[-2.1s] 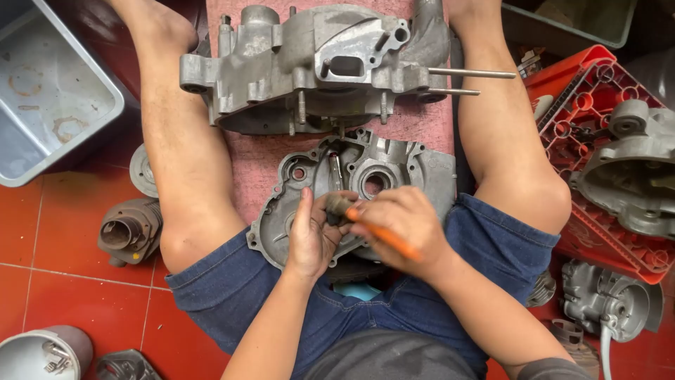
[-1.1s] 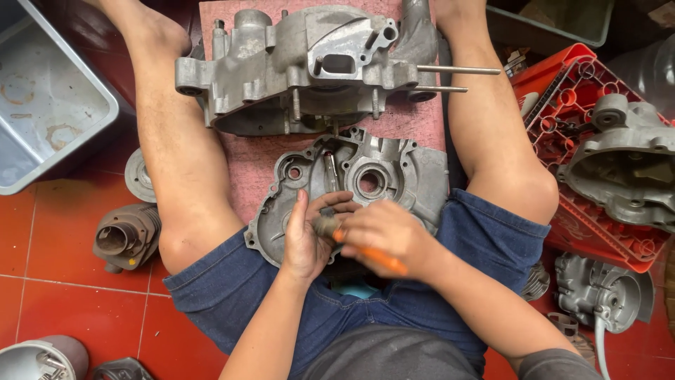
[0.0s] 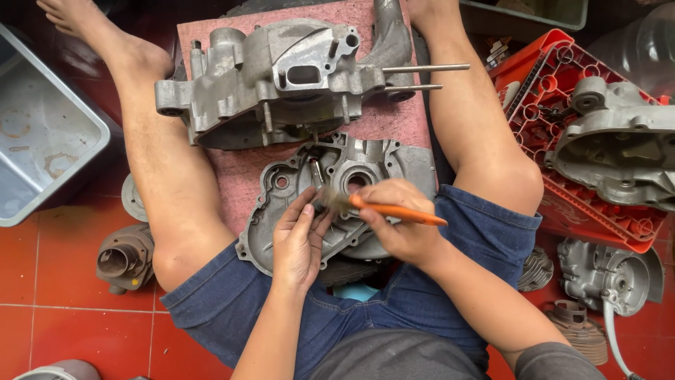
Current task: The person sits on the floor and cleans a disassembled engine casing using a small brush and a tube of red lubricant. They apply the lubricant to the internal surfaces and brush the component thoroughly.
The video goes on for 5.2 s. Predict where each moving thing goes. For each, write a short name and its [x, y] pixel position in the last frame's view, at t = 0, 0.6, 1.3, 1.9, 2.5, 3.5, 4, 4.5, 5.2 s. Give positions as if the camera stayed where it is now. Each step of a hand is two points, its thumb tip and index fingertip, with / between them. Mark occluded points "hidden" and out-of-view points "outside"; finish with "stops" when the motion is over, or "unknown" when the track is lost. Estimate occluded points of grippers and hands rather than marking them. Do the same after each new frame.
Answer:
orange-handled brush: [380, 209] [385, 200] [376, 210] [362, 216] [354, 219] [349, 217] [372, 196] [327, 202] [260, 213]
flat aluminium crankcase half: [337, 190] [337, 190] [337, 190] [337, 190] [337, 190] [337, 190] [337, 190] [334, 211] [330, 212]
small black rubber block: [317, 206] [321, 213] [317, 216] hidden hidden hidden [328, 223] [252, 206] hidden
left hand: [310, 207]/[314, 190] [311, 210]/[310, 192] [316, 208]/[316, 191] [306, 206]/[306, 194] [255, 208]/[297, 186] [259, 206]/[299, 185] [331, 231]/[331, 222] [244, 213]/[240, 206] [236, 214]/[236, 201]
right hand: [352, 214]/[354, 206] [368, 201]/[367, 192] [356, 214]/[355, 213] [343, 221]/[343, 217] [336, 221]/[337, 217] [326, 222]/[331, 218] [357, 198]/[357, 198] [311, 208]/[307, 201] [256, 222]/[265, 213]

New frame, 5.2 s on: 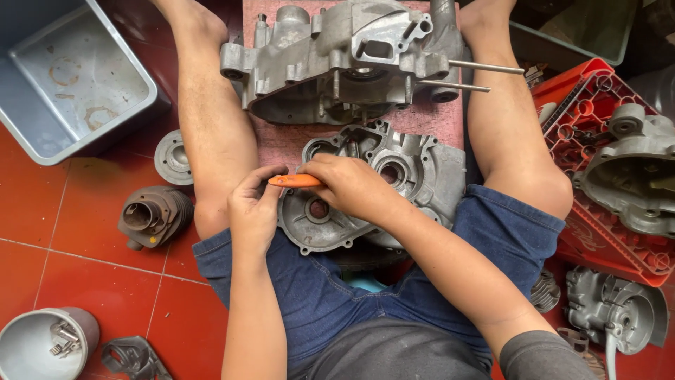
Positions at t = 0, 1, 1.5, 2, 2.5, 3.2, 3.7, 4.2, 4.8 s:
orange-handled brush: [306, 180] [294, 188] [292, 182] [320, 172] [319, 174] [319, 173] [322, 171] [293, 196] [287, 192]
left hand: [282, 178]/[285, 166] [280, 184]/[282, 166] [283, 184]/[283, 165] [281, 177]/[283, 165] [290, 185]/[290, 173] [291, 182]/[294, 178] [289, 185]/[289, 173] [281, 192]/[284, 171] [290, 184]/[291, 170]
right hand: [302, 187]/[311, 181] [304, 190]/[309, 186] [302, 186]/[303, 181] [307, 184]/[304, 176] [305, 187]/[305, 177] [303, 187]/[302, 182] [305, 179]/[301, 163] [306, 186]/[305, 185] [306, 179]/[309, 184]

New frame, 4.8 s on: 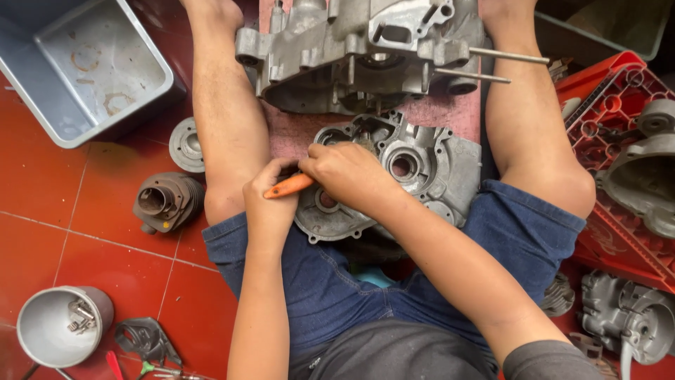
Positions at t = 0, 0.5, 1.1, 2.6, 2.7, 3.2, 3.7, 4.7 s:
orange-handled brush: [297, 183] [298, 189] [305, 184] [347, 159] [376, 155] [450, 162] [458, 179] [367, 155]
slim clear tube with red tip: hidden hidden hidden hidden hidden [371, 155] [366, 169] [288, 131]
left hand: [301, 175]/[302, 161] [297, 182]/[295, 163] [306, 187]/[305, 172] [307, 175]/[303, 153] [305, 179]/[300, 155] [377, 180]/[367, 180] [355, 191]/[346, 191] [297, 146]/[300, 153]
right hand: [317, 171]/[319, 175] [326, 182]/[317, 178] [311, 185]/[307, 178] [340, 169]/[338, 157] [379, 165]/[370, 151] [441, 179]/[450, 164] [450, 184]/[463, 186] [359, 151]/[354, 146]

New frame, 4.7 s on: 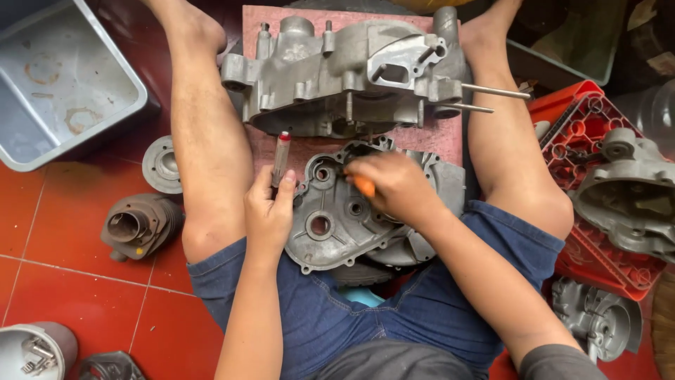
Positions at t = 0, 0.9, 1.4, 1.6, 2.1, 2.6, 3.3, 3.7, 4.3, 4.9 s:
orange-handled brush: [362, 183] [333, 229] [351, 191] [347, 220] [365, 187] [321, 235] [320, 269] [332, 238] [322, 265] [331, 231]
slim clear tube with red tip: [281, 158] [281, 158] [281, 160] [283, 161] [288, 165] [273, 168] [268, 169] [266, 164] [264, 168] [283, 172]
left hand: [290, 173]/[292, 179] [290, 174]/[293, 179] [290, 174]/[292, 180] [292, 174]/[293, 178] [296, 178]/[295, 181] [281, 184]/[285, 187] [278, 184]/[280, 187] [278, 180]/[276, 181] [278, 185]/[284, 186] [291, 187]/[297, 190]
right hand: [353, 179]/[349, 173] [324, 229]/[311, 223] [342, 192]/[335, 178] [343, 229]/[340, 224] [353, 188]/[348, 178] [315, 226]/[307, 219] [308, 266]/[303, 261] [323, 224]/[314, 232] [319, 264]/[302, 264] [315, 245]/[315, 238]

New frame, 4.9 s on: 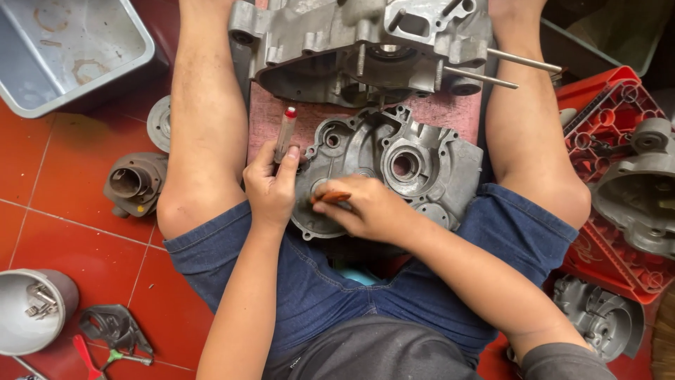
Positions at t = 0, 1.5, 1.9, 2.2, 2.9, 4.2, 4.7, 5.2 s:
orange-handled brush: [331, 197] [364, 185] [370, 178] [361, 201] [353, 186] [362, 152] [358, 139] [324, 155]
right hand: [313, 210]/[313, 203] [357, 201]/[356, 195] [362, 190]/[364, 185] [349, 217]/[357, 213] [343, 198]/[345, 194] [357, 145]/[346, 141] [346, 148]/[352, 147] [331, 151]/[327, 146]

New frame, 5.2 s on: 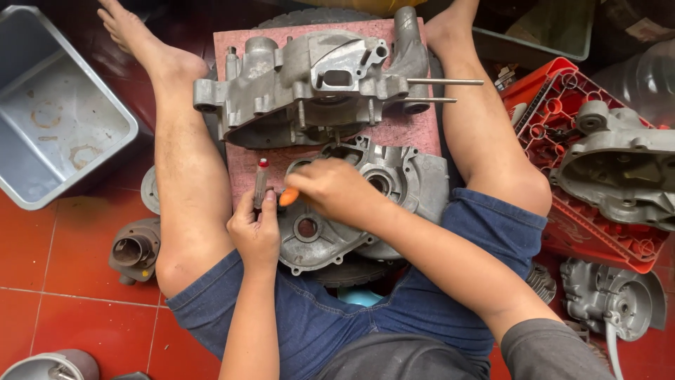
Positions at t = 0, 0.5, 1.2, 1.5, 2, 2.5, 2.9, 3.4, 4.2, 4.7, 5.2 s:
orange-handled brush: [290, 194] [313, 149] [318, 161] [313, 174] [329, 180] [328, 214] [324, 221] [342, 166] [344, 228] [361, 210] [342, 227]
right hand: [296, 189]/[292, 185] [302, 159]/[310, 159] [302, 174]/[310, 170] [302, 184]/[307, 180] [319, 184]/[316, 178] [320, 221]/[321, 216] [320, 233]/[320, 224] [351, 164]/[340, 157] [347, 232]/[334, 227] [351, 221]/[359, 215] [337, 242]/[341, 236]

